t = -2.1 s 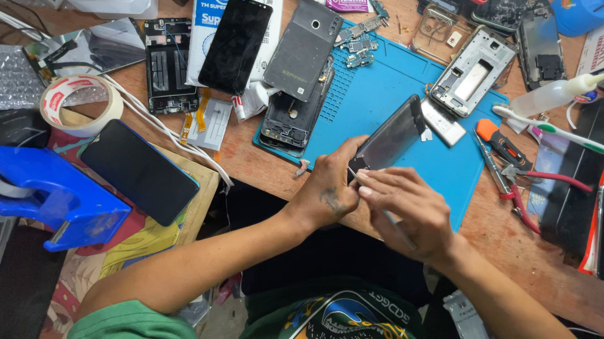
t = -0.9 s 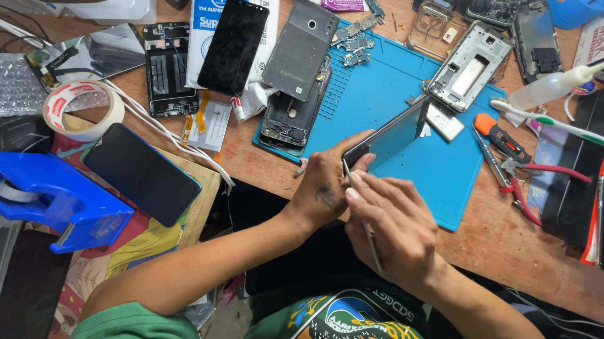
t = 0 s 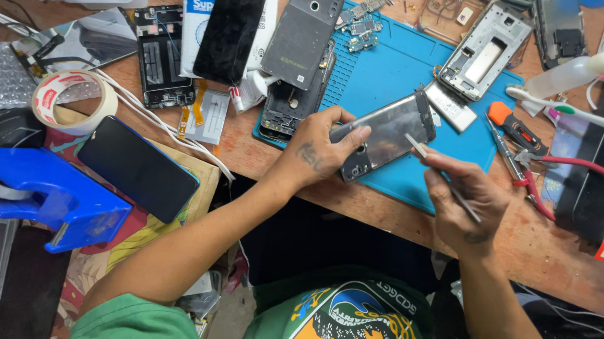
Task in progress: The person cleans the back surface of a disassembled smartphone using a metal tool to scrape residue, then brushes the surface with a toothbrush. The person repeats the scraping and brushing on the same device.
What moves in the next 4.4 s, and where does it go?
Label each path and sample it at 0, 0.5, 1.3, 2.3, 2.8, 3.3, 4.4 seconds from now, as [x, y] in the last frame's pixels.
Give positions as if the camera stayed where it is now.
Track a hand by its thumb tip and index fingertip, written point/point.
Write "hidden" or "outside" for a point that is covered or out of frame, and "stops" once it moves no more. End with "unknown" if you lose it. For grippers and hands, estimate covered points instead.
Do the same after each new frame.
dark smartphone body with exposed metal back: [385, 135] [390, 145] [409, 168] [394, 153] stops
thin metal scraping tool: [443, 178] [460, 163] [497, 144] [402, 186] [395, 183] [399, 183] [412, 172]
left hand: [365, 132]/[357, 131] [378, 150]/[364, 137] [382, 171]/[377, 169] [370, 165]/[370, 147] stops
right hand: [428, 171]/[432, 156] [457, 167]/[454, 147] [464, 147]/[469, 125] [388, 177]/[396, 170] [387, 171]/[397, 172] [386, 173]/[395, 173] [396, 169]/[402, 168]

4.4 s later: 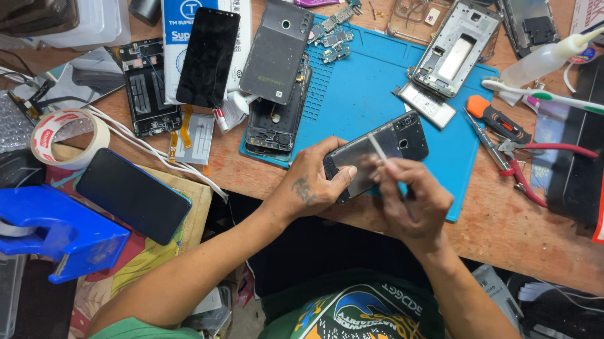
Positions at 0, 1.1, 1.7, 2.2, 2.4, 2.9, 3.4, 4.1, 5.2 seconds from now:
thin metal scraping tool: [393, 174] [396, 177] [398, 178] [404, 173] [410, 169] [406, 172] [402, 172] [404, 171] [398, 176]
right hand: [378, 173]/[383, 172] [384, 172]/[390, 171] [386, 169]/[389, 166] [391, 167]/[393, 164] [392, 168]/[394, 163] [395, 164]/[398, 164] [393, 166]/[396, 163] [393, 166]/[396, 163] [392, 172]/[393, 164]

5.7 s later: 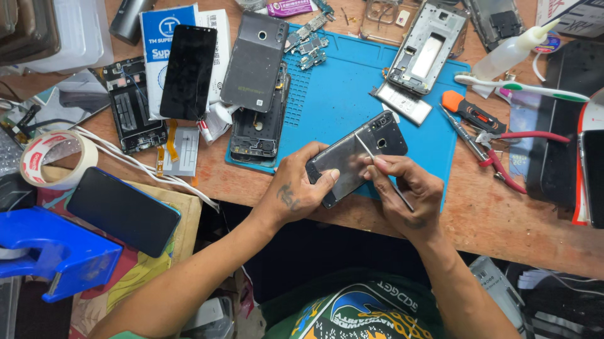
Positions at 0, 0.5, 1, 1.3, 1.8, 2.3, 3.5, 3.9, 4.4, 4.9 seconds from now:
thin metal scraping tool: [384, 172] [386, 171] [398, 164] [401, 162] [398, 164] [396, 165] [402, 164] [399, 167] [396, 167] [392, 176]
right hand: [374, 173]/[374, 165] [379, 166]/[380, 160] [386, 160]/[387, 154] [385, 161]/[386, 157] [386, 163]/[388, 157] [384, 164]/[386, 157] [394, 162]/[398, 160] [387, 166]/[393, 166] [385, 166]/[389, 165] [380, 170]/[386, 166]

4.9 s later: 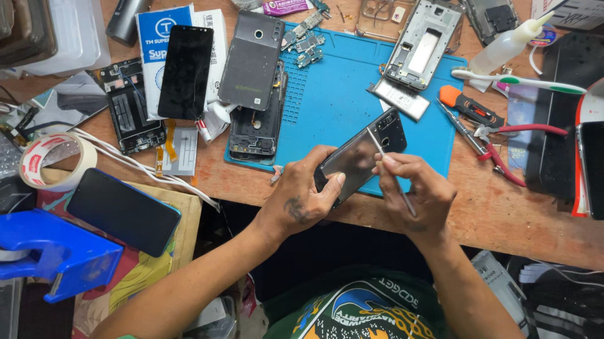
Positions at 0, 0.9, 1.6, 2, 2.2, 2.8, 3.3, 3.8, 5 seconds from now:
thin metal scraping tool: [392, 172] [385, 181] [363, 200] [368, 181] [357, 184] [335, 198] [346, 189] [343, 198] [349, 191]
left hand: [341, 177]/[339, 155] [343, 178]/[343, 157] [349, 178]/[345, 150] [338, 161]/[338, 140] [337, 169]/[337, 156] [336, 172]/[330, 172] [336, 168]/[333, 159] [340, 173]/[327, 171] [338, 171]/[331, 170]
right hand: [380, 166]/[385, 162] [371, 173]/[380, 176] [351, 192]/[356, 188] [356, 176]/[361, 167] [346, 174]/[349, 167] [323, 186]/[325, 183] [334, 174]/[335, 173] [326, 188]/[326, 185] [334, 186]/[330, 180]

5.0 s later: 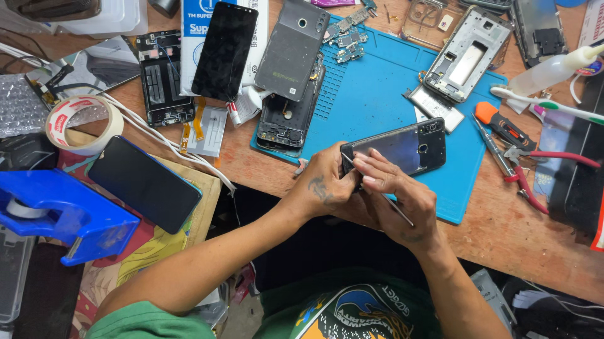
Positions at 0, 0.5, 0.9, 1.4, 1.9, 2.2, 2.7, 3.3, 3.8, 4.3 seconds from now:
dark smartphone body with exposed metal back: [394, 152] [375, 169] [367, 178] stops
thin metal scraping tool: [378, 190] [412, 178] [395, 163] [391, 163] [390, 169] [397, 169] [386, 174] [382, 179] [372, 174] [370, 182]
left hand: [366, 169]/[357, 167] [359, 143]/[359, 140] [366, 160]/[357, 131] [363, 161]/[354, 134] [364, 162]/[356, 135] [364, 161]/[356, 133] [361, 161]/[356, 134] [354, 160]/[355, 135] [353, 158]/[354, 133] [354, 163]/[355, 136]
right hand: [363, 183]/[363, 176] [394, 174]/[396, 163] [381, 157]/[381, 145] [379, 155]/[377, 142] [383, 161]/[376, 147] [385, 157]/[382, 145] [376, 165]/[369, 150] [369, 167]/[359, 153] [365, 170]/[355, 157] [358, 174]/[348, 161]

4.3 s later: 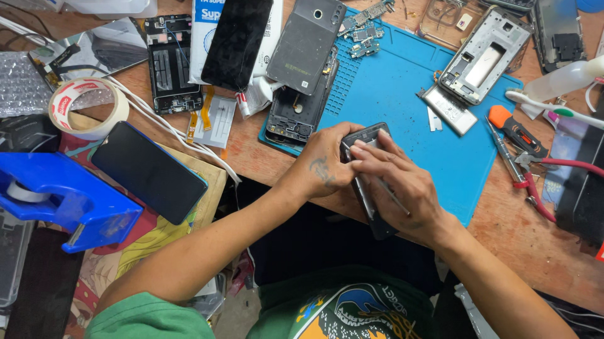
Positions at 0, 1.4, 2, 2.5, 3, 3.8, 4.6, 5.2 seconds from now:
dark smartphone body with exposed metal back: [374, 181] [362, 184] [362, 191] [360, 189] [361, 191] [358, 194] [363, 185] [350, 145]
thin metal scraping tool: [381, 182] [396, 164] [394, 179] [403, 172] [399, 172] [403, 164] [508, 200] [474, 204]
left hand: [364, 161]/[366, 133] [366, 168]/[368, 129] [360, 172]/[367, 134] [366, 175]/[367, 134] [367, 175]/[367, 132] [364, 179]/[365, 136] [373, 171]/[365, 130] [364, 98]/[357, 81]
right hand: [368, 173]/[360, 159] [376, 158]/[370, 145] [381, 178]/[367, 167] [385, 165]/[372, 158] [382, 167]/[368, 157] [391, 163]/[378, 155] [486, 197]/[484, 191] [587, 133]/[602, 118]

